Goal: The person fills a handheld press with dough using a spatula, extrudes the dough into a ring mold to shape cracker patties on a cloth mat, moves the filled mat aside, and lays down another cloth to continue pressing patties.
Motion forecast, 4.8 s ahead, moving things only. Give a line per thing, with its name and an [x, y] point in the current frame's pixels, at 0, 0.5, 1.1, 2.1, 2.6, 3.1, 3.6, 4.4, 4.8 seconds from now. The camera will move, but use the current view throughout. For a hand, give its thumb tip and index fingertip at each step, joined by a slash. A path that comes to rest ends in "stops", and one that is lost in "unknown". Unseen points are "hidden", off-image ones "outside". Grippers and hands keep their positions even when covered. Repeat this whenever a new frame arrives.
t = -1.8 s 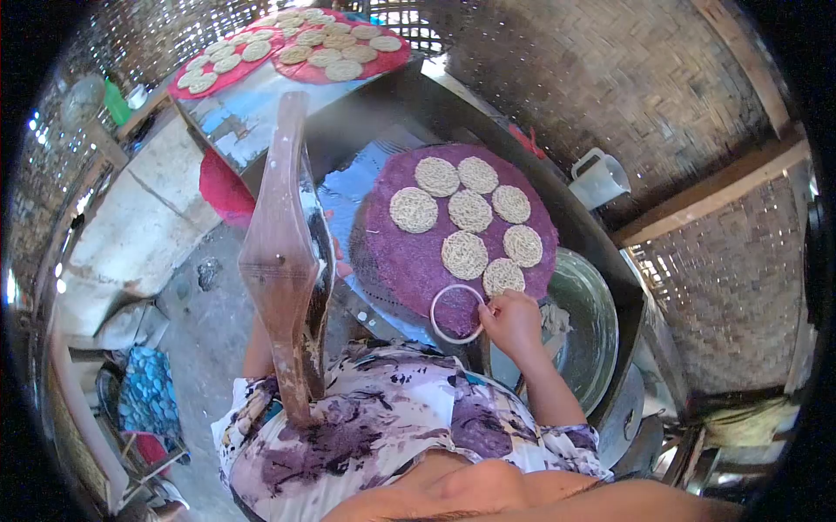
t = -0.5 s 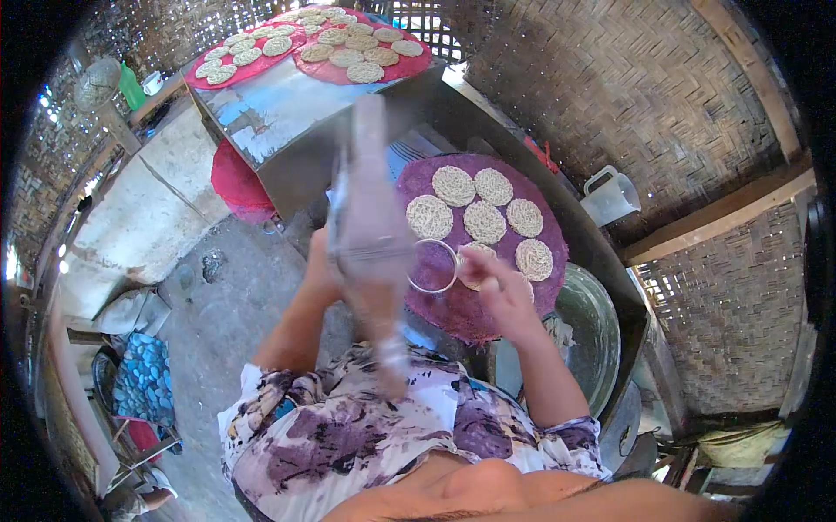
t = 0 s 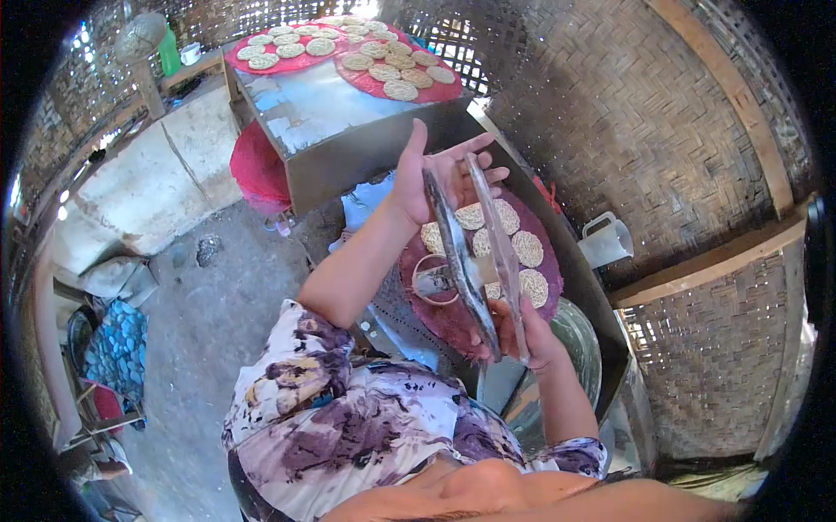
dough press barrel with dark wooden handles: [456, 261] [454, 267] [459, 255] [460, 272] [401, 243] [361, 251] [369, 248] [369, 249] [385, 259]
wooden press plunger with white piston: [500, 251] [486, 253] [483, 245] [482, 271] [423, 221] [334, 231] [341, 230] [340, 230] [359, 236]
white ring mold: [436, 279] [436, 279] [436, 279] [436, 279] [436, 279] [437, 279] [436, 277] [488, 319] [471, 332]
left hand: [424, 119]/[489, 139] [396, 154]/[445, 158] [404, 142]/[448, 149] [410, 157]/[451, 173] [433, 226]/[433, 215] [369, 247]/[370, 221] [377, 251]/[371, 219] [378, 239]/[381, 214] [403, 257]/[397, 232]
right hand: [529, 288]/[475, 311] [514, 281]/[490, 312] [507, 274]/[501, 302] [505, 305]/[497, 334] [475, 262]/[472, 261] [462, 265]/[467, 266] [462, 265]/[469, 266] [512, 313]/[517, 317] [497, 325]/[502, 327]

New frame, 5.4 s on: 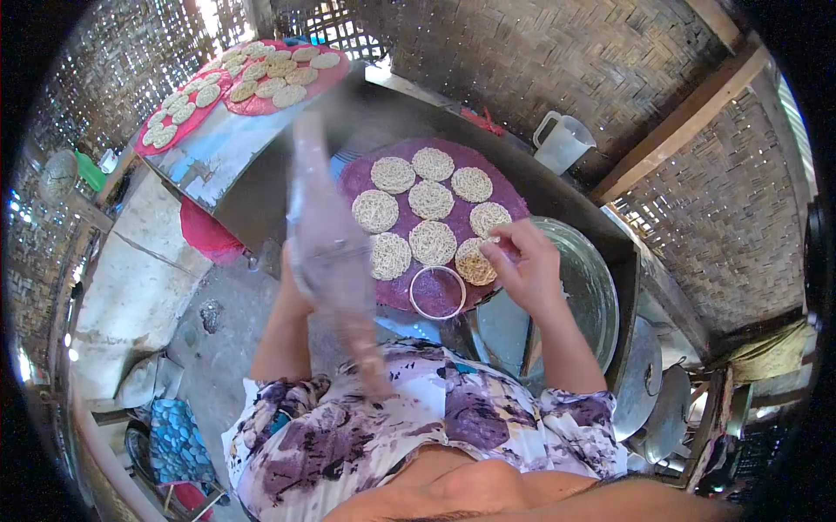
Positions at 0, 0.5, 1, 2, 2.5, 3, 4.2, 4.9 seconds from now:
dough press barrel with dark wooden handles: [311, 268] [538, 263] [505, 236] [279, 229] [290, 221] [294, 224] [563, 270] [558, 256]
wooden press plunger with white piston: [332, 251] [609, 304] [668, 301] [385, 211] [394, 219] [403, 229] [573, 298] [519, 299]
long dark wooden spatula: hidden hidden [581, 341] [544, 327] [542, 333] [550, 327] [666, 322] [678, 322]
lump of pale dough: [549, 289] [549, 289] [549, 289] [552, 295] [551, 297] [556, 295] [617, 280] [574, 258]
left hand: [361, 259]/[347, 253] [518, 255]/[526, 242] [525, 218]/[539, 228] [264, 234]/[283, 204] [281, 230]/[298, 207] [283, 239]/[304, 213] [569, 289]/[578, 242] [558, 259]/[565, 241]
right hand: [483, 251]/[494, 236] [575, 284]/[609, 246] [706, 325]/[717, 333] [546, 322]/[548, 322] [543, 329]/[546, 330] [553, 327]/[557, 331] [675, 335]/[660, 324] [653, 322]/[659, 319]

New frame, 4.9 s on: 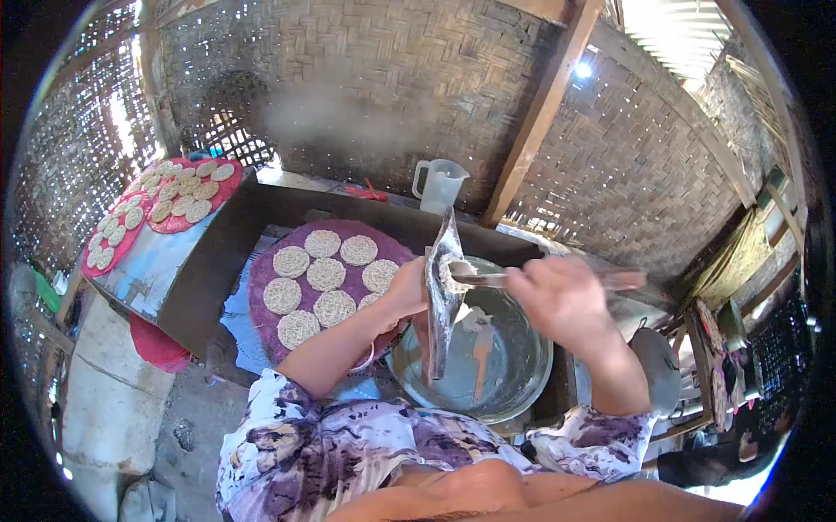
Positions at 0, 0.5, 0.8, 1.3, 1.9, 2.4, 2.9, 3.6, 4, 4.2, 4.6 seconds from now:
dough press barrel with dark wooden handles: [444, 281] [423, 262] [448, 279] [448, 275] [445, 266] [445, 262] [382, 242] [296, 311] [315, 299] [323, 297] [326, 293]
wooden press plunger with white piston: [423, 329] [434, 316] [426, 331] [454, 322] [457, 307] [456, 313] [419, 299] [412, 296] [357, 288] [348, 289] [356, 272]
long dark wooden spatula: [542, 279] [518, 286] [549, 275] [536, 275] [500, 276] [502, 290] [521, 318] [468, 344] [391, 376] stops
lump of pale dough: [452, 275] [430, 251] [454, 271] [452, 267] [448, 257] [449, 250] [385, 235] [301, 317] hidden hidden hidden
left hand: [444, 283]/[446, 266] [426, 247]/[442, 246] [453, 286]/[452, 266] [452, 286]/[452, 271] [444, 264]/[449, 258] [441, 264]/[449, 258] [408, 256]/[408, 233] [319, 332]/[317, 292] [329, 320]/[323, 293] [342, 319]/[334, 294] [351, 305]/[336, 272]
right hand: [522, 291]/[524, 286] [523, 296]/[530, 283] [546, 284]/[552, 273] [505, 288]/[507, 282] [500, 287]/[509, 279] [494, 287]/[504, 281] [516, 313]/[522, 313] [447, 282]/[403, 259] [357, 343]/[357, 278] [350, 344]/[346, 283] [385, 325]/[373, 291]

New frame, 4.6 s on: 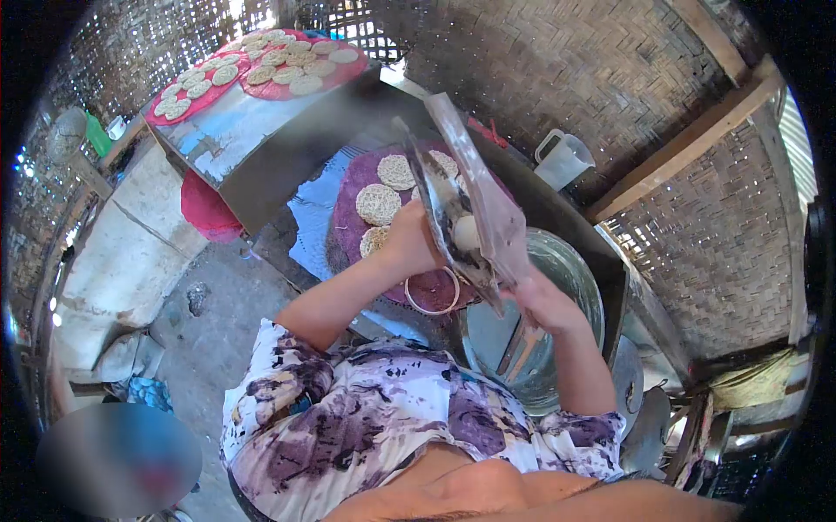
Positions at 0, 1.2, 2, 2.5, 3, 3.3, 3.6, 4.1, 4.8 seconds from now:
dough press barrel with dark wooden handles: [451, 228] [555, 238] [487, 273] [468, 275] [444, 273] [462, 265] [448, 279] [444, 273] [554, 301]
wooden press plunger with white piston: [496, 222] [617, 255] [548, 274] [510, 257] [477, 258] [492, 254] [480, 277] [474, 272] [575, 320]
left hand: [470, 252]/[469, 210] [408, 313]/[414, 303] [414, 242]/[429, 178] [400, 144]/[437, 165] [366, 149]/[385, 178] [391, 148]/[399, 183] [384, 166]/[393, 203] [380, 166]/[390, 204] [447, 322]/[435, 253]
right hand: [514, 296]/[496, 247] [620, 305]/[555, 252] [582, 310]/[509, 293] [537, 273]/[499, 306] [498, 275]/[483, 305] [508, 273]/[505, 298] [500, 297]/[498, 324] [493, 297]/[490, 312] [547, 383]/[557, 348]

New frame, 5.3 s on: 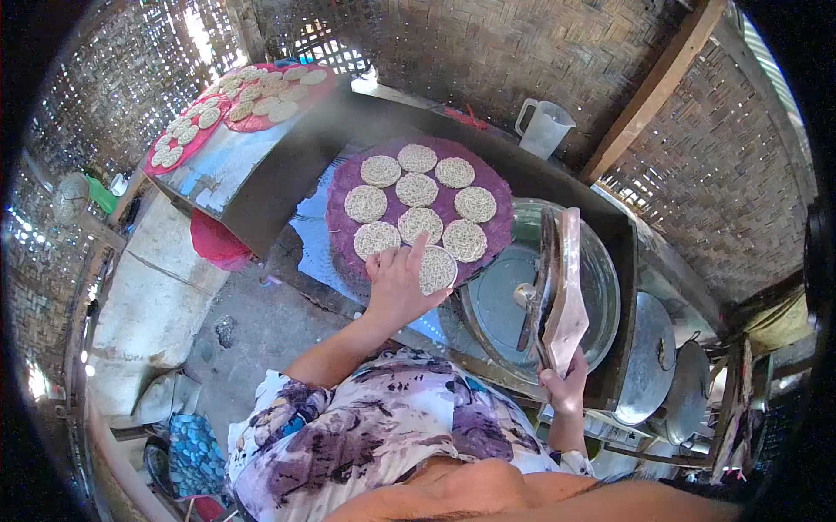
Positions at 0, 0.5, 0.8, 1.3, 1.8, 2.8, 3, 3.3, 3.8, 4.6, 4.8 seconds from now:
dough press barrel with dark wooden handles: [542, 290] [398, 345] [404, 308] [411, 313] [414, 305] stops
wooden press plunger with white piston: [567, 303] [413, 337] [392, 319] [398, 325] [408, 314] stops
white ring mold: [432, 270] [288, 236] [328, 246] hidden hidden [343, 246] stops
round purple cloth mat with patties: [419, 214] [419, 214] [419, 214] [421, 211] [419, 211] [246, 132] [223, 136] [224, 147] stops
round red cloth mat: [218, 243] [218, 243] [218, 243] [218, 243] [218, 243] [218, 243] [218, 243] [218, 243] [218, 243] [126, 218] [126, 203]
left hand: [446, 293]/[423, 235] [285, 228]/[259, 236] [331, 245]/[299, 234] [330, 185]/[328, 191] [347, 173]/[340, 173] [176, 128]/[178, 121] [164, 144]/[167, 139] [159, 162]/[158, 159] [204, 240]/[201, 248] [120, 213]/[121, 213] [137, 163]/[138, 165]
right hand: [543, 372]/[552, 337] [449, 374]/[451, 347] [411, 344]/[430, 323] [430, 352]/[422, 340] [499, 215]/[505, 204] [298, 86]/[297, 71] [271, 90]/[267, 79] [278, 101]/[275, 91] [264, 122]/[260, 104] [340, 214]/[334, 182] [287, 238]/[291, 179]

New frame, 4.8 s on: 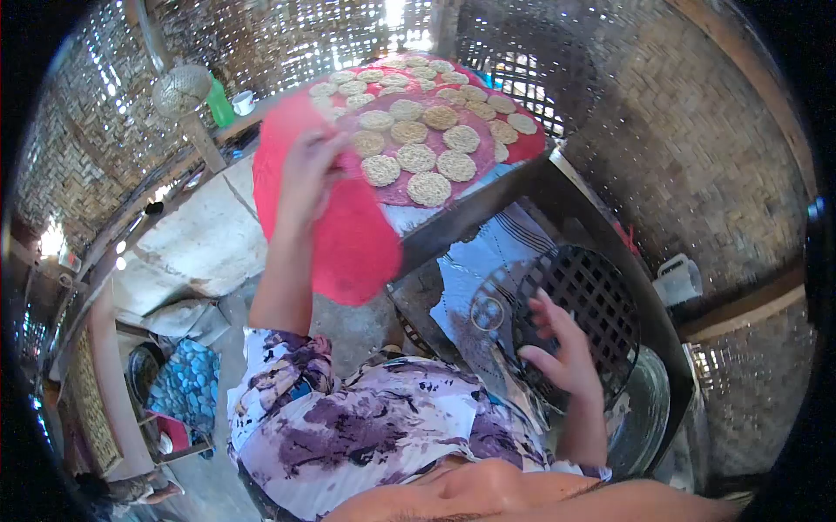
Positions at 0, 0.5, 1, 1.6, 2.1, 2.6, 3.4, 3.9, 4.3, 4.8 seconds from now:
round red cloth mat: [329, 209] [642, 266] [604, 340] [583, 332] [595, 318] [593, 316] [592, 331] [576, 331] [581, 330] [570, 326]
left hand: [342, 136]/[340, 138] [616, 166]/[620, 150] [531, 290]/[530, 279] [518, 311]/[516, 277] [538, 284]/[539, 275] [547, 284]/[547, 274] [576, 252]/[582, 205] [527, 290]/[529, 248] [527, 289]/[531, 257] [527, 289]/[534, 265]
right hand: [522, 354]/[545, 292] [679, 328]/[694, 310] [593, 398]/[606, 384] [578, 408]/[584, 397] [602, 391]/[606, 384] [607, 379]/[609, 376] [654, 373]/[651, 370] [619, 375]/[642, 363] [629, 372]/[648, 362] [584, 377]/[595, 353]

